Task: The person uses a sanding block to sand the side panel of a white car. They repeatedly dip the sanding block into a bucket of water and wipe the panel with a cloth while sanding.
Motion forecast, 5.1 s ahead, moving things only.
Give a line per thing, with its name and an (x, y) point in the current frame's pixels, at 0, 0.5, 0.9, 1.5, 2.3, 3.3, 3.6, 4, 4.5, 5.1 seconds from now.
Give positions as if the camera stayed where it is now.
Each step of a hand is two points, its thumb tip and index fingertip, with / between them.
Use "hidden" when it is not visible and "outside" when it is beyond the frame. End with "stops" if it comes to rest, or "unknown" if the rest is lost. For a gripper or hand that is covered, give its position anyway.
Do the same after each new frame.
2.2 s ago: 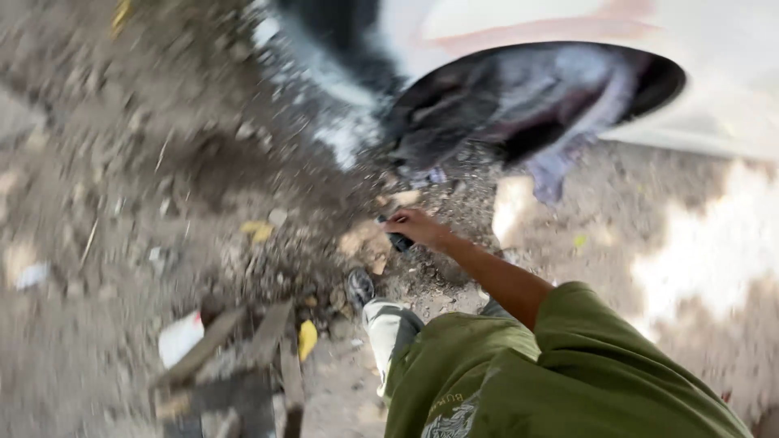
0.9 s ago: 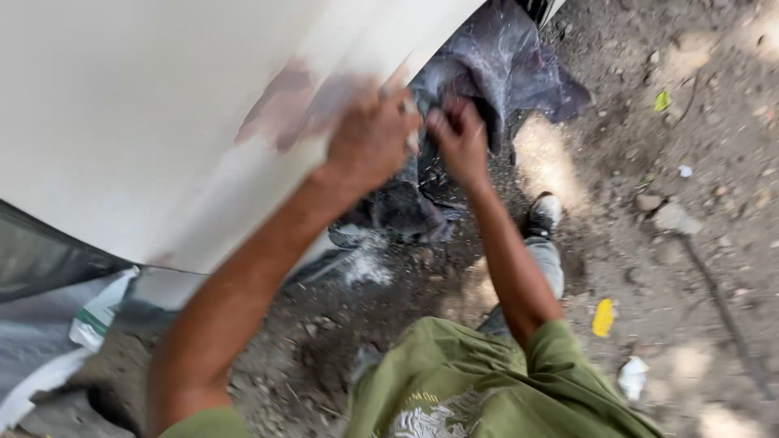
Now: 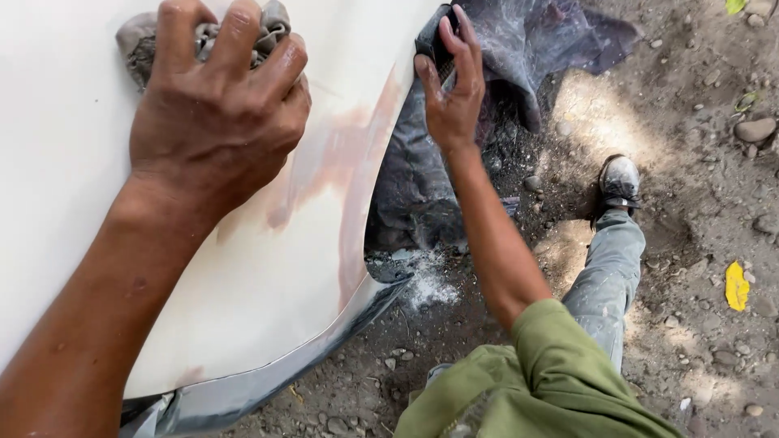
black sanding block: (437, 39) (381, 162) (376, 167) (435, 26) (410, 88) (428, 54) (381, 152) (388, 140) (441, 77) (386, 176)
crumpled gray cloth: (201, 44) (187, 39) (178, 49) (195, 38) (212, 38) (234, 51) (230, 49) (243, 54) (270, 51) (243, 49)
left hand: (268, 81)/(252, 83) (271, 62)/(244, 82) (282, 72)/(248, 90) (271, 74)/(264, 77) (299, 65)/(273, 84) (312, 74)/(282, 100) (309, 74)/(280, 100) (311, 87)/(289, 103) (333, 95)/(305, 104) (318, 95)/(289, 108)
right hand: (404, 94)/(418, 70) (375, 150)/(386, 123) (368, 171)/(378, 144) (418, 52)/(431, 23) (399, 98)/(419, 68) (407, 90)/(424, 62) (376, 159)/(392, 130) (387, 145)/(406, 116) (423, 89)/(446, 67) (384, 164)/(406, 140)

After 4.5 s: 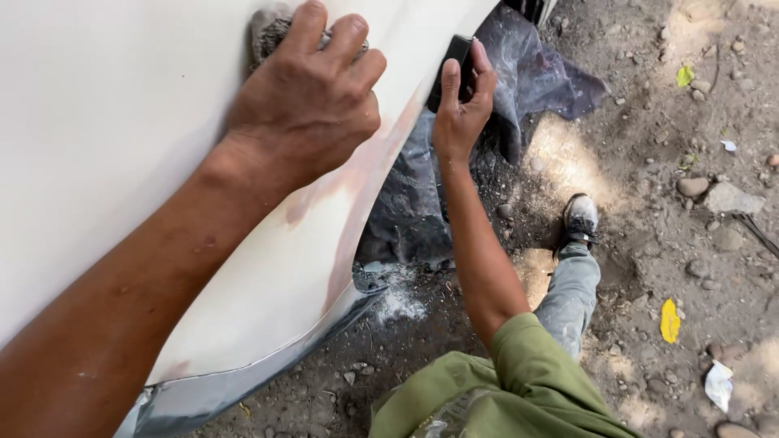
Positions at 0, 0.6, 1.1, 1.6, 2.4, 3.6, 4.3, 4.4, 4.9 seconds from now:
black sanding block: (453, 73) (394, 170) (450, 91) (442, 152) (462, 162) (408, 248) (392, 282) (398, 302) (503, 313)
crumpled gray cloth: (290, 34) (265, 30) (278, 58) (289, 83) (307, 184) (341, 156) (378, 158) (394, 143) (388, 190)
left hand: (350, 82)/(322, 90) (336, 79)/(307, 91) (342, 93)/(308, 108) (345, 112)/(318, 135) (358, 194)/(339, 208) (396, 167)/(370, 181) (421, 177)/(399, 187) (434, 172)/(410, 180) (424, 204)/(404, 224)
right hand: (435, 84)/(457, 63) (394, 157)/(416, 134) (435, 92)/(461, 70) (427, 167)/(467, 72) (444, 189)/(495, 89) (401, 266)/(415, 201) (391, 290)/(415, 218) (394, 316)/(418, 232) (491, 317)/(504, 251)

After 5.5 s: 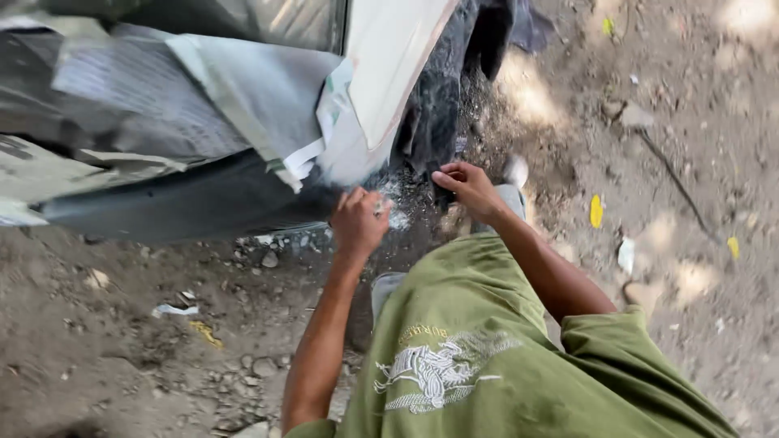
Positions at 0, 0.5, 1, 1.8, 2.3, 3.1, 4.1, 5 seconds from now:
black sanding block: (447, 187) (334, 264) (340, 288) (368, 297) (367, 304) (373, 305) (380, 292) hidden
crumpled gray cloth: (377, 208) (305, 269) (323, 274) (354, 282) (357, 290) (366, 288) (356, 279) hidden
left hand: (390, 201)/(377, 197) (320, 261)/(325, 248) (335, 282)/(341, 271) (360, 290)/(362, 287) (364, 299)/(367, 294) (367, 303)/(369, 295) (373, 289)/(374, 278) (444, 290)/(445, 286)
right hand: (436, 175)/(438, 171) (320, 268)/(334, 248) (330, 291)/(344, 285) (355, 293)/(373, 291) (360, 298)/(376, 299) (361, 301)/(377, 302) (369, 292)/(390, 286) (444, 306)/(452, 313)

